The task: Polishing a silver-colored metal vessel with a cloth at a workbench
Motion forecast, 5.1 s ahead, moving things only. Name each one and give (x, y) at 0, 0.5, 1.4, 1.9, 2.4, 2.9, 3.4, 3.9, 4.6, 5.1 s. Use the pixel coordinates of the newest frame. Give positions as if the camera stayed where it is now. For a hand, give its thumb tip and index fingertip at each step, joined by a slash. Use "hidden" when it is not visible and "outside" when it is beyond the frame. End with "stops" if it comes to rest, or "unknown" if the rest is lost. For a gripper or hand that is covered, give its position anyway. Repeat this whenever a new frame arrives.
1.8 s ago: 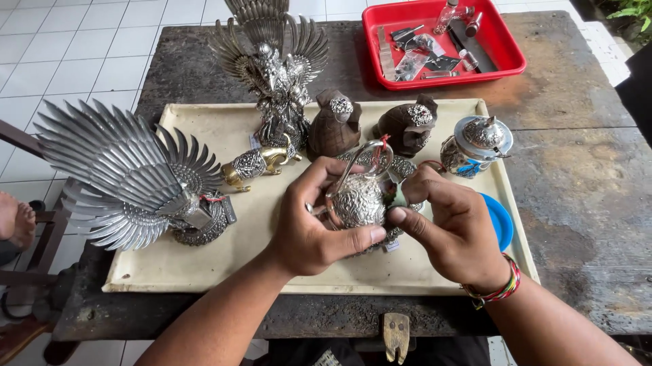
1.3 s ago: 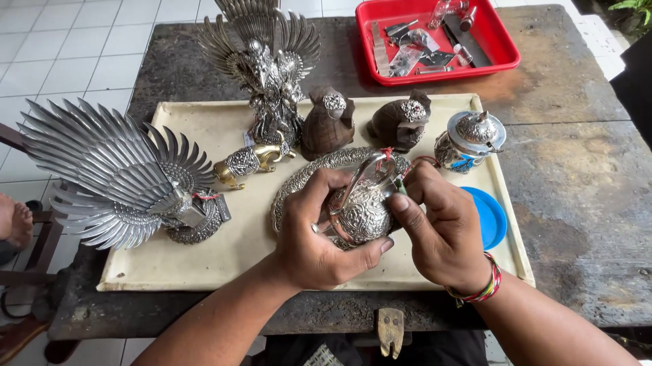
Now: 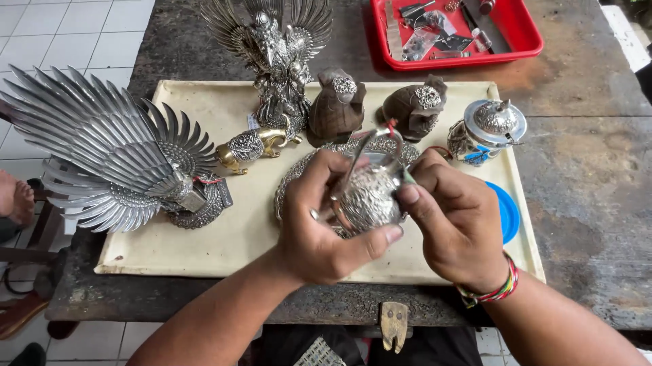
small engraved silver teapot with loop handle: (367, 197) (364, 191) (359, 190) (364, 195) (365, 196) (360, 192) (363, 194) (362, 192) stops
green polishing cloth: (407, 179) (402, 185) (399, 184) (401, 190) (403, 195) (400, 180) (411, 185) (422, 202) (400, 208) (399, 203)
left hand: (395, 231)/(363, 183) (379, 225)/(359, 168) (379, 223)/(352, 167) (386, 227)/(359, 177) (387, 229)/(365, 173) (382, 226)/(351, 170) (384, 227)/(357, 175) (380, 227)/(358, 163) (375, 220)/(350, 162) (380, 222)/(354, 166)
right hand: (406, 187)/(419, 214) (399, 209)/(407, 213) (398, 201)/(407, 180) (400, 198)/(407, 203) (405, 190)/(410, 213) (398, 197)/(397, 198) (402, 196)/(414, 221) (446, 194)/(427, 218) (407, 198)/(410, 183) (401, 199)/(399, 189)

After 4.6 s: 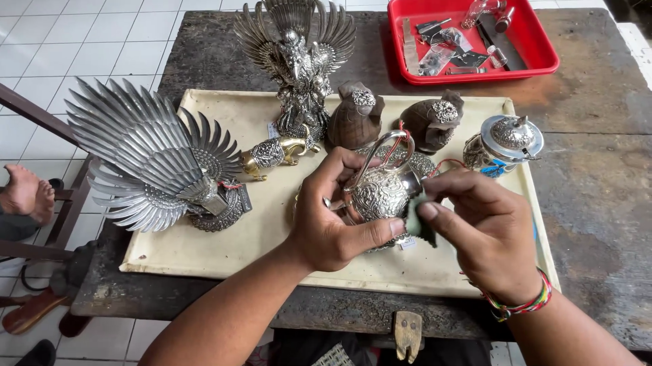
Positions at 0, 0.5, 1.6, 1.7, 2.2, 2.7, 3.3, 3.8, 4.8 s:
small engraved silver teapot with loop handle: (379, 194) (382, 198) (383, 196) (385, 195) (385, 195) (387, 193) (395, 193) (395, 204) (385, 198)
green polishing cloth: (418, 218) (416, 213) (416, 203) (417, 205) (422, 222) (422, 197) (434, 188) (428, 186) (426, 195)
left hand: (395, 228)/(371, 172) (400, 231)/(375, 176) (396, 226)/(384, 174) (398, 225)/(386, 173) (404, 228)/(384, 172) (396, 222)/(379, 169) (343, 193)/(341, 151) (416, 235)/(407, 179) (398, 212)/(397, 172)
right hand: (425, 208)/(427, 193) (418, 210)/(417, 200) (413, 209)/(415, 212) (415, 208)/(414, 210) (416, 196)/(424, 218) (417, 203)/(415, 206) (426, 199)/(430, 206) (425, 194)/(436, 221) (434, 214)/(466, 192)

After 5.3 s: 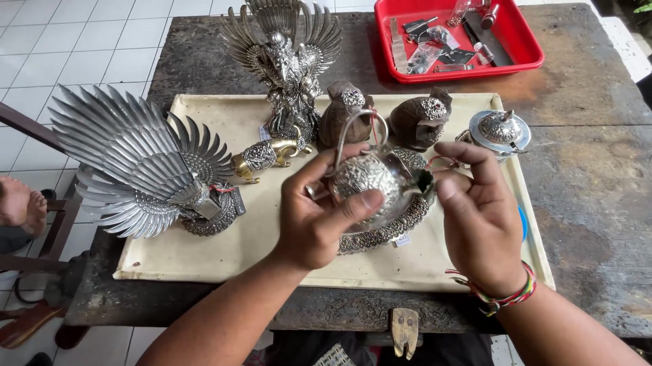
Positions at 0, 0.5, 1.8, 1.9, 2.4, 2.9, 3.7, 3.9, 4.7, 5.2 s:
small engraved silver teapot with loop handle: (367, 185) (361, 186) (380, 211) (377, 206) (384, 206) (387, 219) (367, 216) (378, 208) (353, 213) (355, 211)
green polishing cloth: (424, 183) (410, 190) (416, 191) (416, 201) (451, 158) (439, 182) (377, 184) (417, 158) (379, 180) (377, 173)
left hand: (373, 198)/(366, 150) (372, 201)/(366, 150) (399, 231)/(384, 186) (395, 231)/(383, 183) (397, 236)/(384, 182) (400, 253)/(397, 167) (397, 237)/(367, 148) (403, 241)/(360, 143) (394, 232)/(346, 149) (376, 229)/(344, 147)
right hand: (446, 185)/(447, 150) (409, 200)/(409, 192) (419, 194)/(415, 200) (415, 203)/(408, 209) (472, 166)/(451, 164) (461, 203)/(450, 167) (411, 243)/(376, 220) (441, 219)/(419, 182) (399, 255)/(395, 192) (387, 262)/(369, 206)

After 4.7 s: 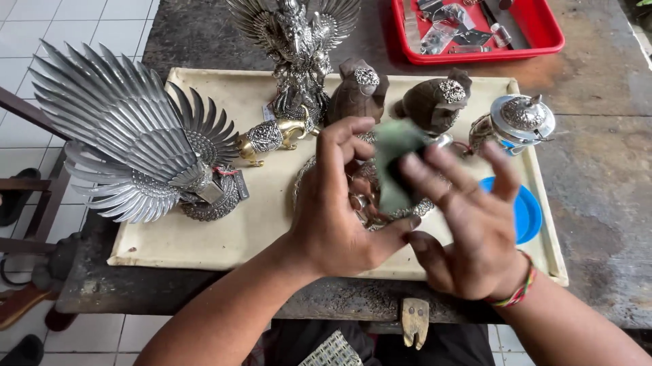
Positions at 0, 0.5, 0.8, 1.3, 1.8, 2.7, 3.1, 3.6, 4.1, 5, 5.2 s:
small engraved silver teapot with loop handle: (373, 197) (372, 195) (378, 196) (394, 188) (388, 186) (397, 189) (390, 196) (393, 197) (385, 196) (382, 179) (388, 187)
green polishing cloth: (399, 163) (398, 154) (395, 152) (436, 131) (422, 147) (433, 149) (399, 189) (416, 164) (401, 178) (419, 165) (430, 162)
left hand: (418, 219)/(366, 126) (394, 216)/(364, 125) (402, 214)/(377, 135) (415, 225)/(373, 133) (418, 217)/(372, 129) (418, 222)/(379, 134) (406, 223)/(383, 139) (422, 219)/(376, 132) (420, 223)/(380, 136) (412, 219)/(377, 133) (417, 221)/(379, 135)
right hand: (419, 243)/(415, 176) (406, 251)/(387, 190) (404, 241)/(388, 187) (432, 231)/(456, 152) (449, 213)/(441, 146) (456, 197)/(452, 154) (426, 220)/(410, 194) (439, 204)/(438, 158) (408, 236)/(405, 183) (422, 250)/(423, 180) (443, 226)/(444, 159)

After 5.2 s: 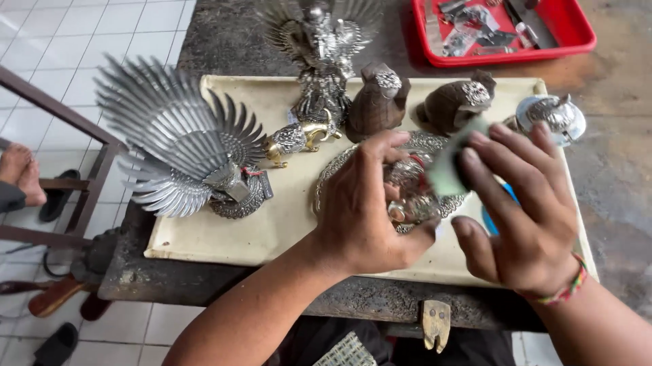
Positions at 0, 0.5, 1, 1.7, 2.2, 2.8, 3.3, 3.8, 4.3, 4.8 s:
small engraved silver teapot with loop handle: (410, 187) (400, 179) (410, 183) (405, 186) (402, 186) (398, 190) (409, 187) (412, 185) (398, 196) (408, 187)
green polishing cloth: (451, 163) (431, 169) (463, 138) (434, 161) (426, 162) (425, 159) (437, 157) (453, 148) (417, 157) (433, 145)
left hand: (438, 220)/(401, 136) (441, 217)/(394, 133) (436, 215)/(398, 136) (429, 225)/(403, 140) (420, 221)/(405, 139) (412, 217)/(401, 139) (445, 221)/(407, 139) (430, 213)/(402, 135) (421, 209)/(399, 137) (451, 220)/(401, 135)
right hand: (465, 225)/(466, 160) (431, 240)/(428, 182) (448, 236)/(466, 164) (438, 242)/(432, 183) (428, 233)/(416, 184) (424, 239)/(417, 187) (430, 230)/(435, 171) (456, 205)/(459, 147) (417, 240)/(410, 183) (428, 236)/(434, 167)

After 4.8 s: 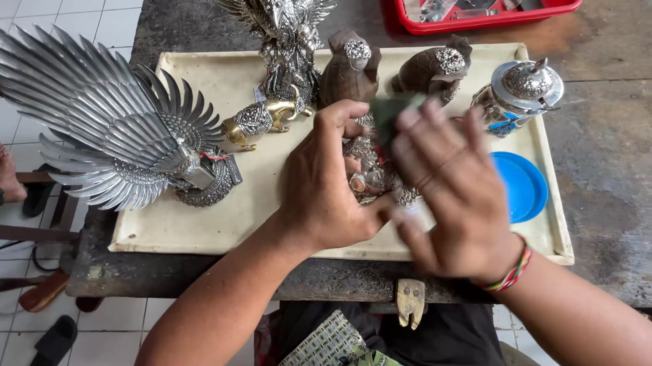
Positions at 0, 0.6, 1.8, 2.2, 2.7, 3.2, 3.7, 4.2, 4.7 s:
small engraved silver teapot with loop handle: (369, 166) (362, 170) (364, 171) (374, 161) (373, 170) (374, 176) (370, 172) (370, 173) (362, 183)
green polishing cloth: (392, 119) (376, 135) (373, 131) (397, 112) (382, 129) (383, 141) (388, 134) (383, 130) (359, 148)
left hand: (412, 199)/(360, 111) (388, 195)/(360, 115) (401, 195)/(358, 113) (399, 193)/(358, 109) (404, 201)/(378, 113) (389, 201)/(377, 145) (382, 202)/(362, 122) (385, 206)/(358, 121) (379, 208)/(351, 120)
right hand: (391, 217)/(395, 143) (386, 221)/(379, 159) (384, 206)/(380, 149) (414, 181)/(416, 115) (389, 210)/(380, 144) (389, 209)/(383, 142) (409, 199)/(401, 142) (421, 192)/(401, 138) (388, 211)/(368, 168)

